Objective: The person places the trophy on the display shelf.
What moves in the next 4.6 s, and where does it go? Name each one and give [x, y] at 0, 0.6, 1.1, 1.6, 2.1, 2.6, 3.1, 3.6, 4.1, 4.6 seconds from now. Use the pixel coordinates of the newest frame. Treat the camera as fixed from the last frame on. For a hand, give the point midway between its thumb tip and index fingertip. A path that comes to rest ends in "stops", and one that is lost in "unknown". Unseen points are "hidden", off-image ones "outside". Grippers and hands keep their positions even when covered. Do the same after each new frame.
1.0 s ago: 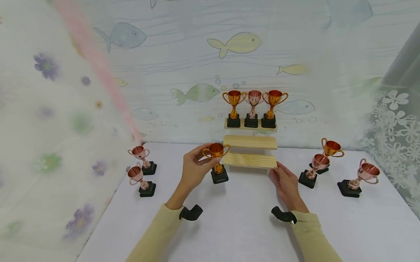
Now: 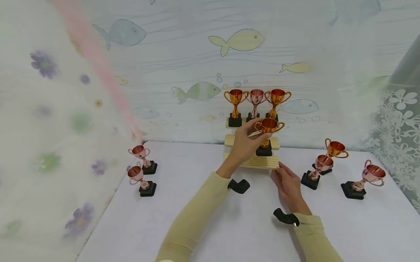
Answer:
gold trophy with black base: [266, 138] [271, 133] [273, 130] stops
left hand: [266, 127] [271, 121] [274, 118] [273, 119] [262, 130] [240, 157] [180, 185] [117, 178] [138, 174] [136, 173]

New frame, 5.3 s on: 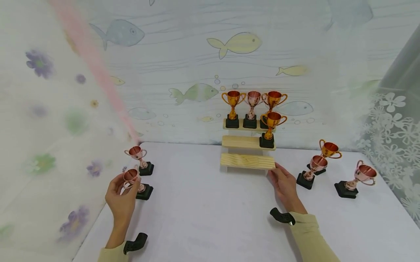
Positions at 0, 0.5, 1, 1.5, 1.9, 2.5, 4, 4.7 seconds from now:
pink trophy with black base: [138, 184] [145, 186] [170, 186] [199, 175] [210, 165] [233, 146] [250, 130] [250, 129]
left hand: [131, 175] [137, 176] [166, 177] [195, 168] [207, 157] [233, 137] [250, 118] [242, 122]

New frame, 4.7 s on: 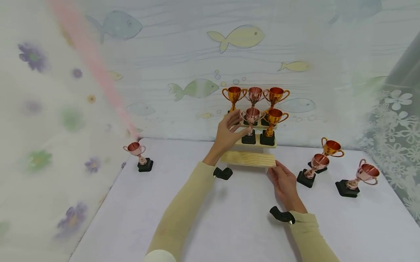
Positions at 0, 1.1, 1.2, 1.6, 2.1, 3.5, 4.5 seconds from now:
pink trophy with black base: [140, 157] [140, 157] [140, 157] [140, 157] [139, 158] [145, 160] [197, 155]
left hand: [243, 119] [136, 142] [132, 144] [129, 148] [132, 148] [139, 150] [194, 145]

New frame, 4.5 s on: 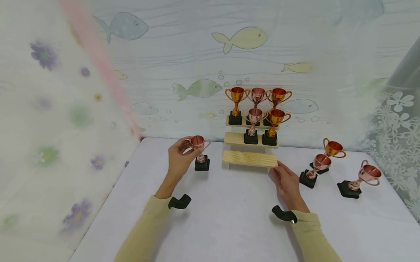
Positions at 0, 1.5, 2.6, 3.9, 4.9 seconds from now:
pink trophy with black base: [200, 154] [233, 127] stops
left hand: [197, 144] [233, 117] [234, 115] [209, 156] [222, 160]
right hand: [275, 163] [275, 163] [275, 163] [275, 167] [320, 169]

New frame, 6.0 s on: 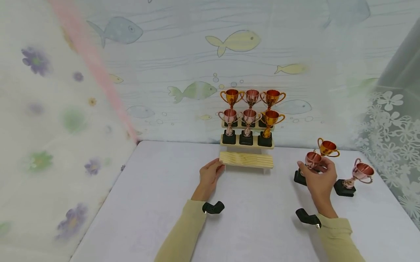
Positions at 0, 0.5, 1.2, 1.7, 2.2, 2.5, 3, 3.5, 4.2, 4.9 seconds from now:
pink trophy with black base: [308, 168] [307, 169] [310, 168] [304, 167] [290, 164] [281, 162] [266, 159] [253, 153] [241, 146] [231, 146]
right hand: [307, 159] [309, 160] [312, 160] [306, 158] [292, 156] [283, 154] [267, 150] [254, 145] [240, 137] [231, 136]

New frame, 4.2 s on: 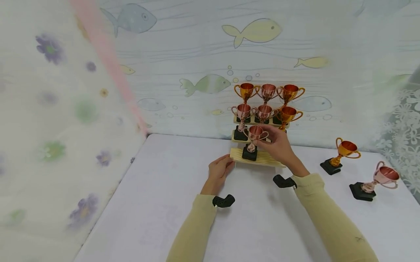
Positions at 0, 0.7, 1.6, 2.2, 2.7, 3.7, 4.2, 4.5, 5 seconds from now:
pink trophy with black base: [253, 143] [242, 142] stops
right hand: [253, 134] [243, 133] [247, 136] [269, 151] [293, 159] [340, 165] [344, 151] [343, 148] [341, 144]

